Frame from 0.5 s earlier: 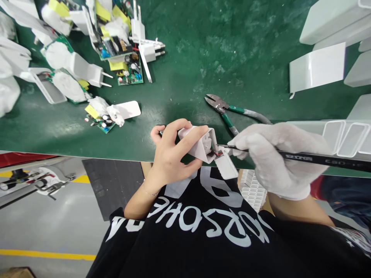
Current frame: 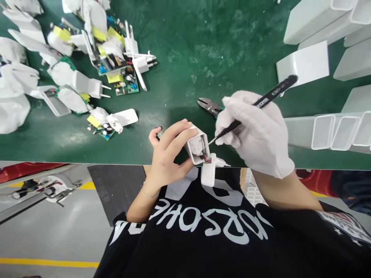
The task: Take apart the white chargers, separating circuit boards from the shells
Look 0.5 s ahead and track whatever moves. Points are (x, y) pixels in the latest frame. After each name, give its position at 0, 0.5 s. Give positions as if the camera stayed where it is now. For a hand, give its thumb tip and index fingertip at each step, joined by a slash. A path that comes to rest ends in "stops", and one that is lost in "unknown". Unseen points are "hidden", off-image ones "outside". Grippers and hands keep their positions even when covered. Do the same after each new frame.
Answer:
black tweezers: (253, 109) (220, 113)
right hand: (217, 102)/(226, 126) (235, 110)/(216, 96)

